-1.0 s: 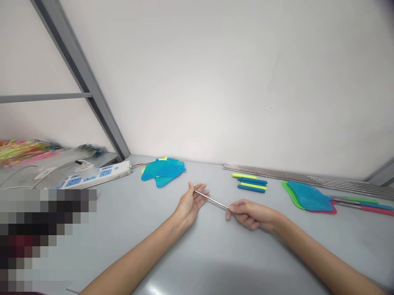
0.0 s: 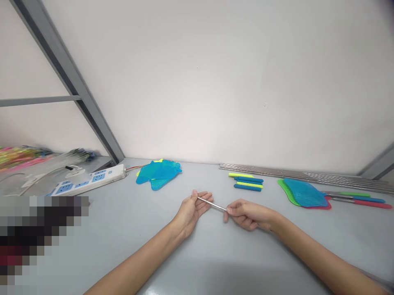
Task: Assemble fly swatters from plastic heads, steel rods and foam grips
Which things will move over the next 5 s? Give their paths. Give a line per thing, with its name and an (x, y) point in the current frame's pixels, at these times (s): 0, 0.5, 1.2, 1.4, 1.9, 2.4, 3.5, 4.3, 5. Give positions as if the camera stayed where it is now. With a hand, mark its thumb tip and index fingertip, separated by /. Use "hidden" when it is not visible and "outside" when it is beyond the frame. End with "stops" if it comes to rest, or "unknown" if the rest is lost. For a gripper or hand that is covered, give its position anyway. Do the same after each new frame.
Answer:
long steel rod: (221, 208) (221, 210) (220, 208) (220, 208) (220, 207) (220, 207) (224, 204) (227, 201) (228, 207)
left hand: (198, 190)/(208, 193) (204, 194)/(214, 198) (208, 196)/(212, 198) (209, 197)/(213, 198) (205, 192)/(214, 197) (202, 189)/(209, 193) (190, 181)/(194, 183) (203, 189)/(204, 183) (213, 202)/(209, 208)
right hand: (229, 211)/(227, 221) (228, 212)/(226, 222) (227, 210)/(226, 221) (227, 210)/(225, 220) (228, 209)/(226, 220) (228, 207)/(227, 219) (232, 204)/(233, 216) (236, 201)/(236, 212) (236, 206)/(236, 218)

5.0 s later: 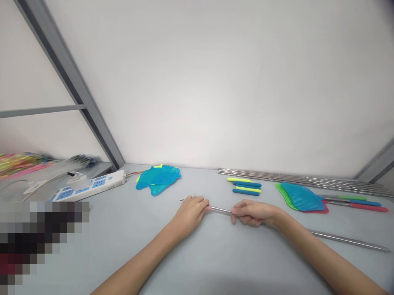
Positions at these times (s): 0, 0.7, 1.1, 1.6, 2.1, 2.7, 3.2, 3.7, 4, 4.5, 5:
long steel rod: (226, 212) (225, 219) (226, 222) (227, 224) (228, 224) (228, 224) (227, 226) (226, 229) (225, 225) (222, 221) (222, 220)
left hand: (211, 207)/(208, 214) (217, 218)/(213, 226) (218, 221)/(214, 230) (216, 223)/(215, 230) (211, 226)/(223, 228) (214, 226)/(227, 228) (215, 228)/(227, 231) (219, 230)/(228, 234) (220, 223)/(222, 231) (207, 213)/(201, 224) (200, 212)/(193, 223)
right hand: (234, 210)/(235, 223) (232, 217)/(234, 231) (233, 220)/(235, 234) (233, 221)/(235, 236) (233, 222)/(234, 238) (232, 222)/(234, 237) (232, 224)/(233, 238) (231, 226)/(232, 241) (230, 223)/(230, 238) (230, 219)/(230, 234) (231, 218)/(230, 233)

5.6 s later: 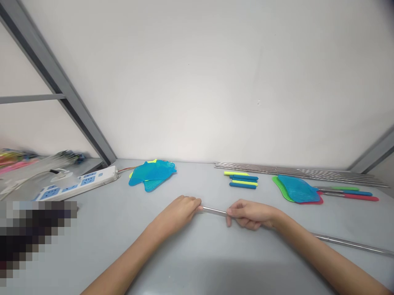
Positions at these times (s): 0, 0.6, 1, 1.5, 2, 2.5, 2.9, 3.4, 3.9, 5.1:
long steel rod: (222, 213) (225, 214) (225, 218) (224, 221) (220, 217) (221, 213) (221, 213) (222, 212) stops
left hand: (203, 208)/(195, 216) (204, 212)/(202, 218) (215, 218)/(208, 225) (218, 221)/(211, 229) (213, 216)/(205, 224) (200, 207)/(194, 216) (195, 201)/(189, 213) (197, 200)/(190, 211) (198, 200)/(191, 211) (203, 204)/(196, 215)

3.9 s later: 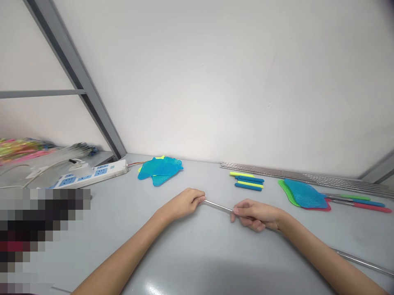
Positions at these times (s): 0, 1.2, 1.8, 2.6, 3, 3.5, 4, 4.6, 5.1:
long steel rod: (228, 211) (230, 212) (228, 214) (226, 214) (224, 212) (224, 212) (225, 214) (229, 222) (228, 224)
left hand: (204, 197)/(198, 207) (209, 201)/(202, 211) (213, 206)/(206, 216) (216, 208)/(210, 219) (215, 202)/(208, 214) (213, 202)/(202, 210) (215, 206)/(205, 215) (220, 217)/(211, 228) (222, 220)/(214, 232)

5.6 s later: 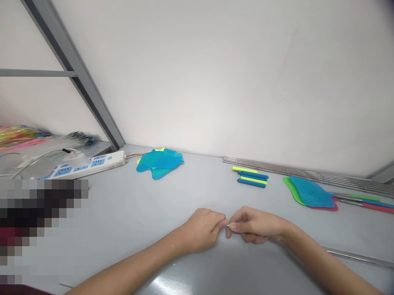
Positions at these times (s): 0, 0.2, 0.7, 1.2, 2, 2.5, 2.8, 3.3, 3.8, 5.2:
long steel rod: (227, 225) (227, 226) (226, 227) (224, 223) (225, 220) (227, 221) (224, 218) (222, 215) (220, 210) (220, 204)
left hand: (226, 222)/(220, 237) (226, 222)/(220, 236) (223, 224)/(221, 237) (222, 222)/(220, 235) (222, 214)/(219, 228) (223, 217)/(222, 233) (221, 211)/(216, 224) (220, 207)/(210, 219) (216, 200)/(204, 210) (185, 164)/(187, 168)
right hand: (233, 226)/(230, 239) (232, 226)/(230, 238) (231, 227)/(229, 239) (229, 224)/(227, 236) (231, 220)/(226, 233) (231, 222)/(227, 235) (229, 219)/(225, 231) (228, 215)/(223, 226) (228, 213)/(222, 224) (231, 206)/(226, 219)

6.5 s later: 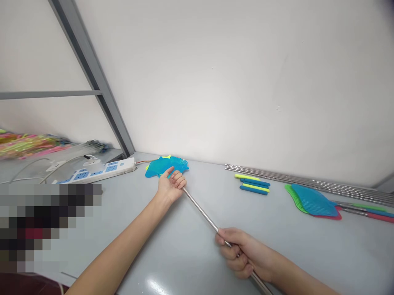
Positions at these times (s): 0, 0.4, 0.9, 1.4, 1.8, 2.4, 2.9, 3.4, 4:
long steel rod: (214, 226) (213, 228) (216, 229) (216, 232) stops
left hand: (176, 169)/(171, 178) (179, 172)/(172, 180) (179, 173)/(173, 181) (179, 174)/(173, 182) (179, 174)/(174, 183) (178, 175)/(174, 185) stops
right hand: (223, 232)/(225, 244) (222, 231)/(224, 246) (223, 235)/(225, 246) (223, 237)/(224, 249) (223, 236)/(225, 248) (222, 238)/(223, 251) stops

